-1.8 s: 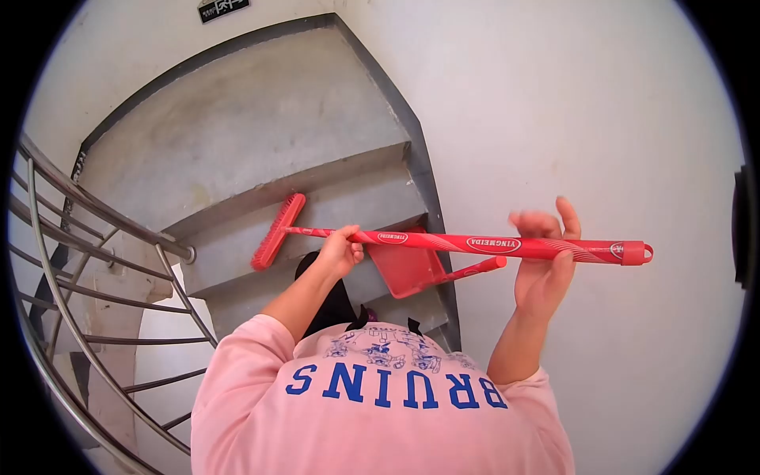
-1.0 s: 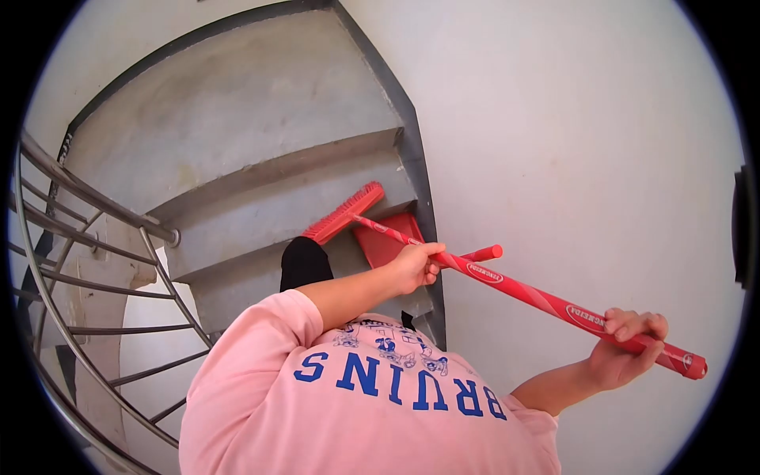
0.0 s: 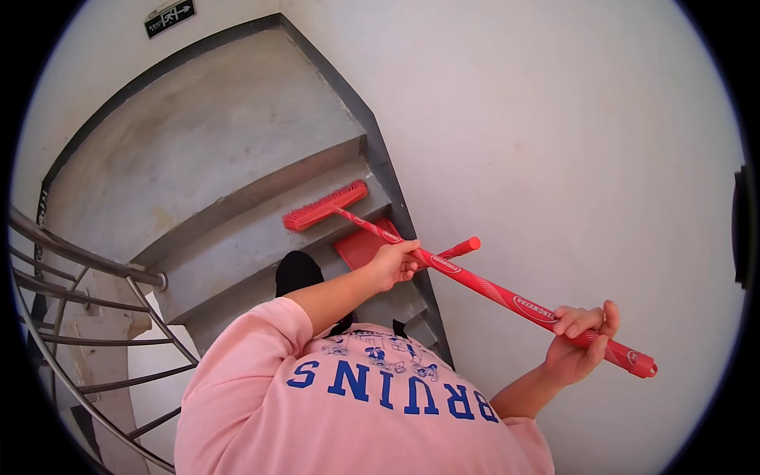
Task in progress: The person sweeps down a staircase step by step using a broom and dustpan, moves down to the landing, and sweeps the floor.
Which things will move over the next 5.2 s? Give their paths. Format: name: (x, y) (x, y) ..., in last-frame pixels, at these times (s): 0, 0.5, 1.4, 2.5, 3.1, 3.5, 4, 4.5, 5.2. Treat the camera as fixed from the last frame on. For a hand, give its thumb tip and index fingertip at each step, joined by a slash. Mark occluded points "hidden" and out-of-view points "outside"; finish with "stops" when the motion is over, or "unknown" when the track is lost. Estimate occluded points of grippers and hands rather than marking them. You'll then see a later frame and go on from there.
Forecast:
red broom: (437, 261) (450, 265) (451, 265) (289, 294) (233, 363) (203, 347) (242, 340) (282, 339) (234, 345)
left hand: (417, 241)/(419, 254) (431, 242)/(432, 256) (442, 244)/(441, 257) (303, 269)/(309, 281) (247, 337)/(251, 342) (216, 332)/(219, 339) (245, 327)/(249, 332) (293, 314)/(297, 323) (242, 330)/(247, 333)
right hand: (604, 340)/(611, 298) (662, 375)/(642, 369) (620, 343)/(605, 344) (578, 323)/(557, 332) unknown

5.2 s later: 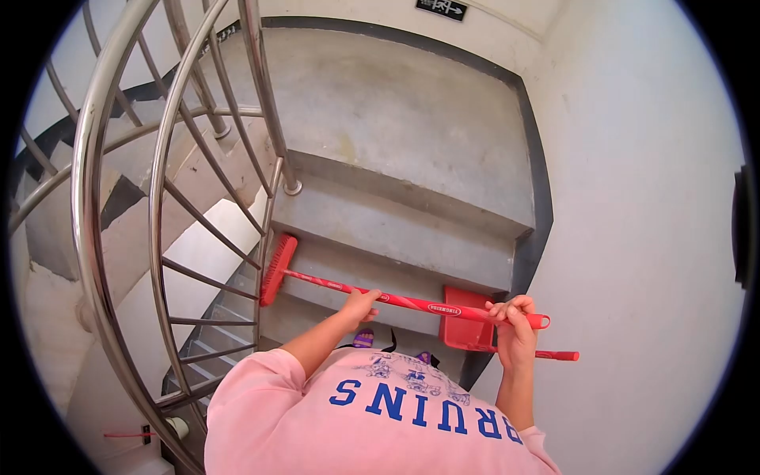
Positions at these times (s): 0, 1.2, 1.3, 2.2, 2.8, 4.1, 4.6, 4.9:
red broom: (386, 298) (468, 289) (445, 259) (397, 232) (400, 217) (436, 329) (467, 369) (459, 410)
red long-handled dustpan: (468, 322) (468, 322) (468, 322) (472, 339) (449, 381) stops
left hand: (378, 291)/(373, 296) (462, 305)/(461, 292) (446, 280)/(444, 265) (411, 249)/(410, 239) (413, 231)/(412, 220) (461, 318)/(453, 317) (473, 375)/(467, 370) (471, 421)/(473, 416)
right hand: (512, 308)/(514, 304) (611, 362)/(621, 352) (604, 373)/(611, 372) (566, 395)/(566, 398) (534, 422)/(534, 424) (500, 428)/(511, 428) (498, 456)/(510, 450) (520, 465)/(540, 453)

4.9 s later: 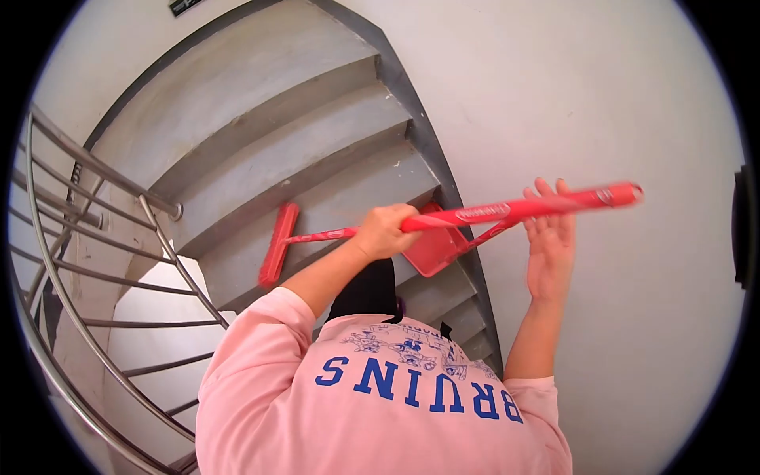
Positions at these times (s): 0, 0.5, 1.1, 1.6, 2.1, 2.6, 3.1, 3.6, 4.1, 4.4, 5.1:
red broom: (386, 227) (435, 249) (346, 274) (333, 254) (382, 263) (430, 277) (405, 244) (445, 291) (459, 241) (458, 223) (473, 279)
left hand: (422, 229)/(416, 221) (495, 267)/(493, 256) (411, 272)/(408, 260) (382, 259)/(380, 251) (441, 289)/(440, 278) (485, 323)/(494, 309) (449, 268)/(444, 261) (487, 327)/(491, 319) (489, 272)/(499, 263) (481, 253)/(485, 247) (500, 318)/(508, 312)
right hand: (545, 220)/(561, 182) (659, 300)/(646, 266) (616, 252)/(595, 268) (511, 241)/(501, 250) (611, 325)/(591, 327) (663, 416)/(649, 399) (580, 353)/(561, 338) (621, 441)/(614, 413) (631, 377)/(620, 359) (586, 334)/(577, 327) (613, 446)/(609, 418)

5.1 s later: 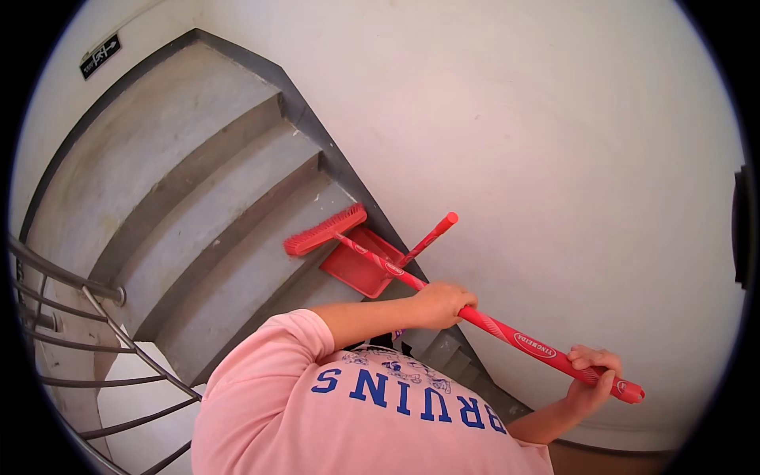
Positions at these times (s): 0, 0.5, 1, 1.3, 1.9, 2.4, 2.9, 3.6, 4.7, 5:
red broom: (430, 292) (398, 259) (417, 278) (431, 296) (376, 333) (246, 372) (219, 373) (250, 372) (275, 360) (291, 354)
left hand: (464, 316)/(469, 308) (421, 276)/(426, 270) (439, 299)/(443, 294) (453, 320)/(461, 312) (440, 354)/(432, 338) (290, 341)/(275, 332) (245, 352)/(241, 348) (296, 346)/(291, 337) (314, 343)/(312, 335) (342, 338)/(341, 330)
right hand: (611, 376)/(596, 358) (547, 331)/(534, 327) (555, 355)/(544, 351) (579, 381)/(567, 378) (681, 358)/(667, 327) (316, 192)/(300, 187) (243, 303)/(238, 300) (289, 313)/(282, 294) (352, 285)/(341, 281) (408, 311)/(389, 287)

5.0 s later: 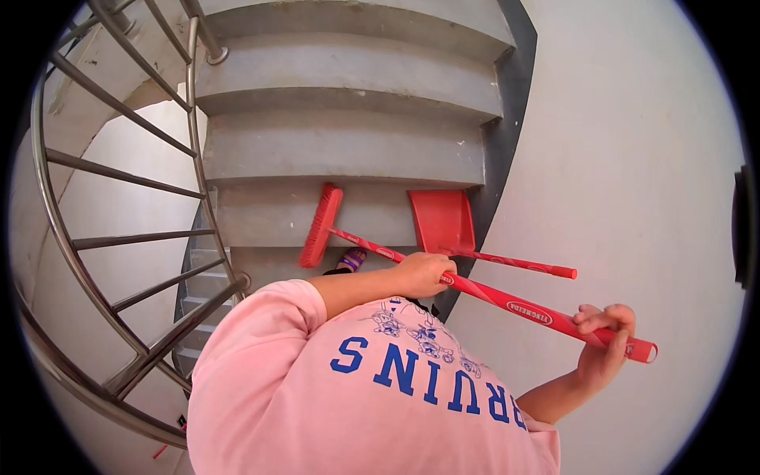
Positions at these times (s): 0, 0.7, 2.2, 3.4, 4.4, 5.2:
red broom: (418, 266) (391, 275) (412, 323) (370, 337) (392, 349) (439, 317)
red long-handled dustpan: (443, 222) (443, 222) (443, 222) (439, 306) (444, 300) (448, 296)
left hand: (446, 284)/(450, 276) (398, 274)/(404, 266) (427, 317)/(430, 306) (393, 324)/(392, 309) (412, 335)/(414, 327) (437, 320)/(447, 314)
right hand: (623, 333)/(611, 307) (562, 312)/(544, 295) (550, 272)/(564, 257) (520, 359)/(521, 359) (497, 343)/(501, 340) (533, 380)/(545, 359)

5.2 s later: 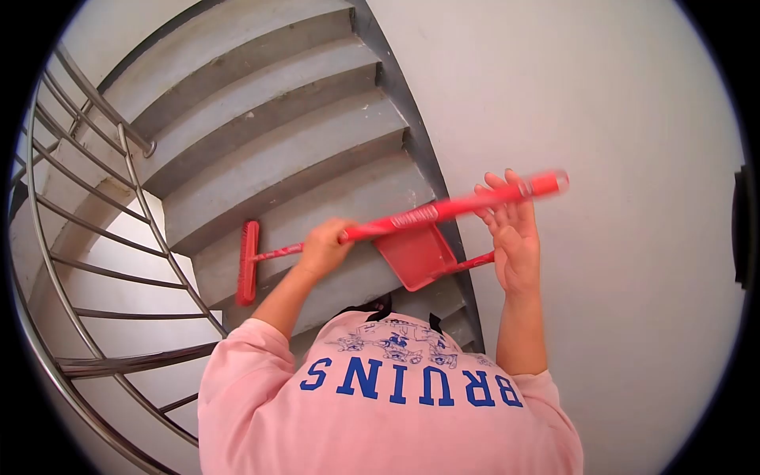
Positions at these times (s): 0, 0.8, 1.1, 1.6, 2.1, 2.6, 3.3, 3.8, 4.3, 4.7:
red broom: (347, 234) (376, 227) (426, 239) (484, 269) (425, 228) (441, 244) (473, 283) (450, 226) (459, 243) (474, 276)
left hand: (350, 240)/(353, 224) (393, 241)/(396, 229) (439, 252)/(444, 242) (489, 282)/(499, 275) (431, 241)/(434, 234) (447, 259)/(449, 252) (473, 295)/(481, 289) (448, 236)/(454, 233) (459, 255)/(463, 252) (472, 285)/(478, 283)
right hand: (508, 215)/(510, 173) (606, 216)/(597, 196) (664, 268)/(658, 245) unknown

